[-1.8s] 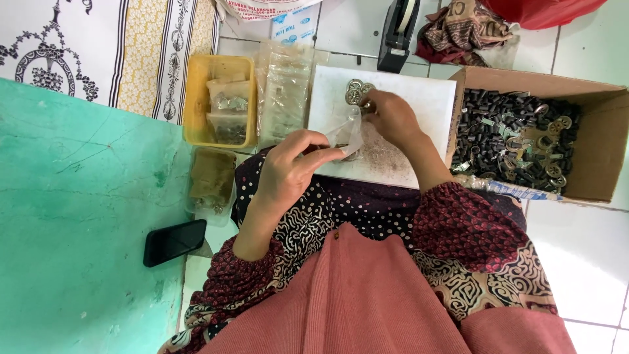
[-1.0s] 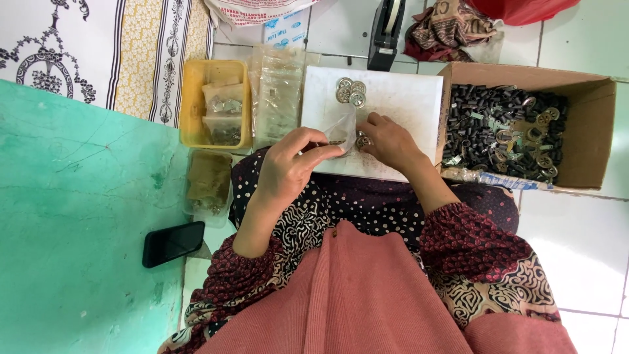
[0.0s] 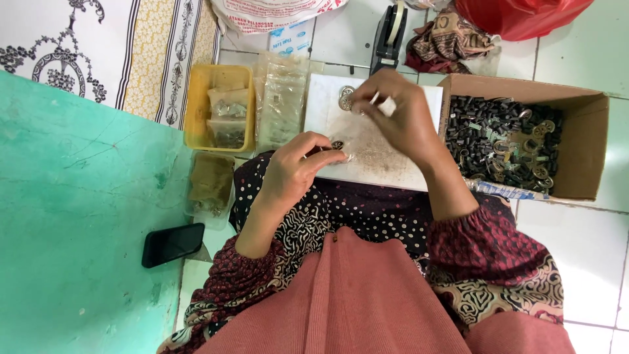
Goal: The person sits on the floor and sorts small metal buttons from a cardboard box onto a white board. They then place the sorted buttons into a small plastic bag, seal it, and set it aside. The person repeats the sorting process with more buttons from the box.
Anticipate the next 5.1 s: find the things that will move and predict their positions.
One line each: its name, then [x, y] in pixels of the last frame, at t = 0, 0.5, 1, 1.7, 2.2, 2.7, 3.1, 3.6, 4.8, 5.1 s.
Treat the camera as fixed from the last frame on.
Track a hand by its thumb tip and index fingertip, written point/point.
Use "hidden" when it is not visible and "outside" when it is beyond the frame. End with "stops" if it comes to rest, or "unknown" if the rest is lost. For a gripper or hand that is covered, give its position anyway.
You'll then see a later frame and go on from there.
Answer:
small clear plastic bag: [341, 138] [337, 130] [346, 132] [340, 133] [344, 135] [341, 154] [340, 147] [364, 137] [382, 135] [378, 141]
round silver metal buttons: [345, 98] [345, 98] [345, 98] [344, 98] [370, 106] hidden hidden hidden hidden hidden
left hand: [334, 150]/[343, 155] [327, 144]/[339, 148] [340, 147]/[347, 152] [324, 144]/[341, 150] [334, 148]/[343, 155] [333, 155]/[341, 162] [292, 144]/[292, 125] [329, 155]/[314, 142] [366, 181]/[365, 155] [374, 177]/[379, 155]
right hand: [349, 108]/[349, 99] [362, 109]/[364, 93] [359, 113]/[368, 98] [354, 107]/[339, 82] [366, 116]/[361, 104] [340, 153]/[341, 127] [349, 144]/[350, 135] [417, 125]/[421, 119] [414, 90]/[409, 81] [403, 110]/[409, 88]

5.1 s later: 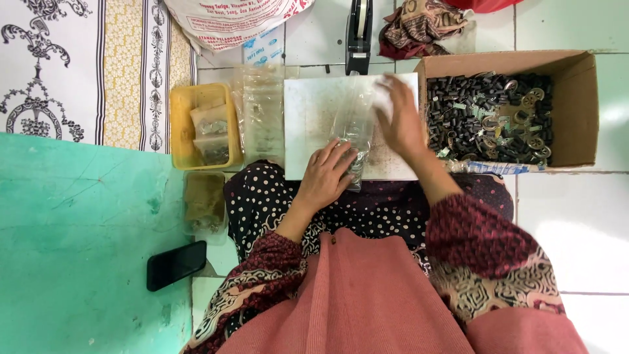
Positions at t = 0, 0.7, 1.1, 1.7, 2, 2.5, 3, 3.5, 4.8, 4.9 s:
left hand: [356, 174]/[358, 152] [352, 150]/[349, 120] [352, 148]/[348, 119] [352, 147]/[352, 118] [352, 148]/[349, 116] [351, 150]/[347, 118] [352, 129]/[346, 122] [341, 110]/[337, 105] [341, 121]/[337, 112] [341, 121]/[336, 111]
right hand: [375, 104]/[377, 81] [355, 129]/[358, 91] [341, 138]/[333, 101] [363, 78]/[365, 75] [356, 81]/[360, 77] [348, 103]/[353, 84] [355, 97]/[356, 91] [352, 98]/[356, 80] [362, 114]/[362, 96] [359, 118]/[361, 100]

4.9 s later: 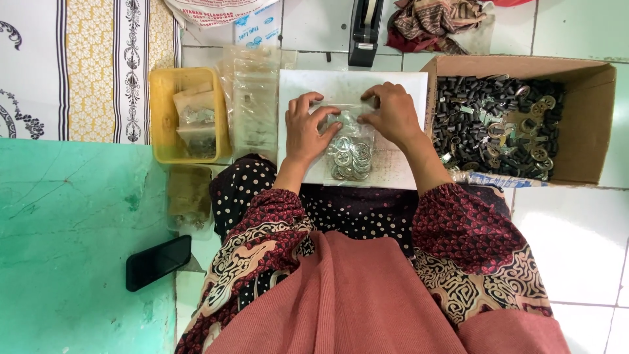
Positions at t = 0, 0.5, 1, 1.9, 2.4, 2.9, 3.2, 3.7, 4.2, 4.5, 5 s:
left hand: [341, 123]/[336, 112] [339, 126]/[336, 111] [330, 125]/[331, 128] [342, 130]/[340, 122] [334, 129]/[338, 125] [336, 147]/[336, 140] [335, 139]/[337, 135] [337, 123]/[335, 120] [328, 132]/[331, 134] [330, 148]/[335, 138] [346, 163]/[346, 140]
right hand: [360, 120]/[364, 101] [362, 121]/[365, 113] [364, 128]/[365, 126] [365, 135]/[370, 127] [363, 122]/[362, 120] [370, 133]/[362, 134] [369, 134]/[364, 131] [372, 121]/[372, 116] [366, 125]/[363, 127] [367, 132]/[362, 133] [363, 138]/[363, 133]

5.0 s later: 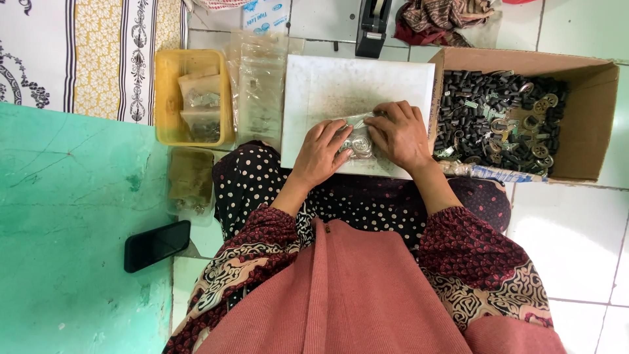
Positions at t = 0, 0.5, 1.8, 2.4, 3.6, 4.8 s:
small clear plastic bag: [357, 139] [355, 138] [356, 131] [352, 126] [354, 128] [351, 137]
left hand: [351, 150]/[352, 128] [344, 134]/[348, 118] [344, 139]/[349, 124] stops
right hand: [369, 126]/[369, 121] [363, 126]/[368, 114] [392, 52]/[399, 42] [378, 28]/[382, 33] [379, 57]/[392, 54] [356, 127]/[361, 128]

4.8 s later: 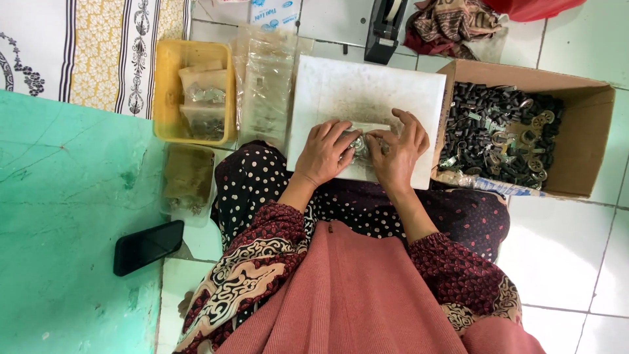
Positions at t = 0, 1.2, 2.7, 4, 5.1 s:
small clear plastic bag: [363, 145] [365, 140] [366, 154] [226, 128] hidden
left hand: [354, 148]/[359, 132] [361, 152]/[365, 119] [344, 150]/[349, 152] [210, 133]/[195, 117] [356, 132]/[356, 126]
right hand: [368, 135]/[373, 136] [360, 155]/[381, 120] [380, 172]/[389, 149] [241, 137]/[244, 103] [390, 172]/[388, 161]

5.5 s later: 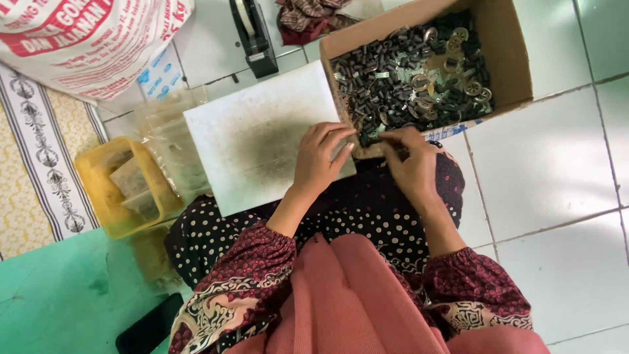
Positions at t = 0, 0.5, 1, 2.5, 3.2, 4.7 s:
small metal clip piece: hidden hidden [380, 94] [380, 80] stops
left hand: [352, 141]/[355, 128] [408, 125]/[433, 116] [375, 110]/[379, 108] [382, 84]/[380, 83] stops
right hand: [382, 144]/[380, 134] [449, 89]/[447, 79] [434, 101]/[437, 90] [408, 120]/[427, 77] [411, 91]/[431, 66] [399, 107]/[397, 92]

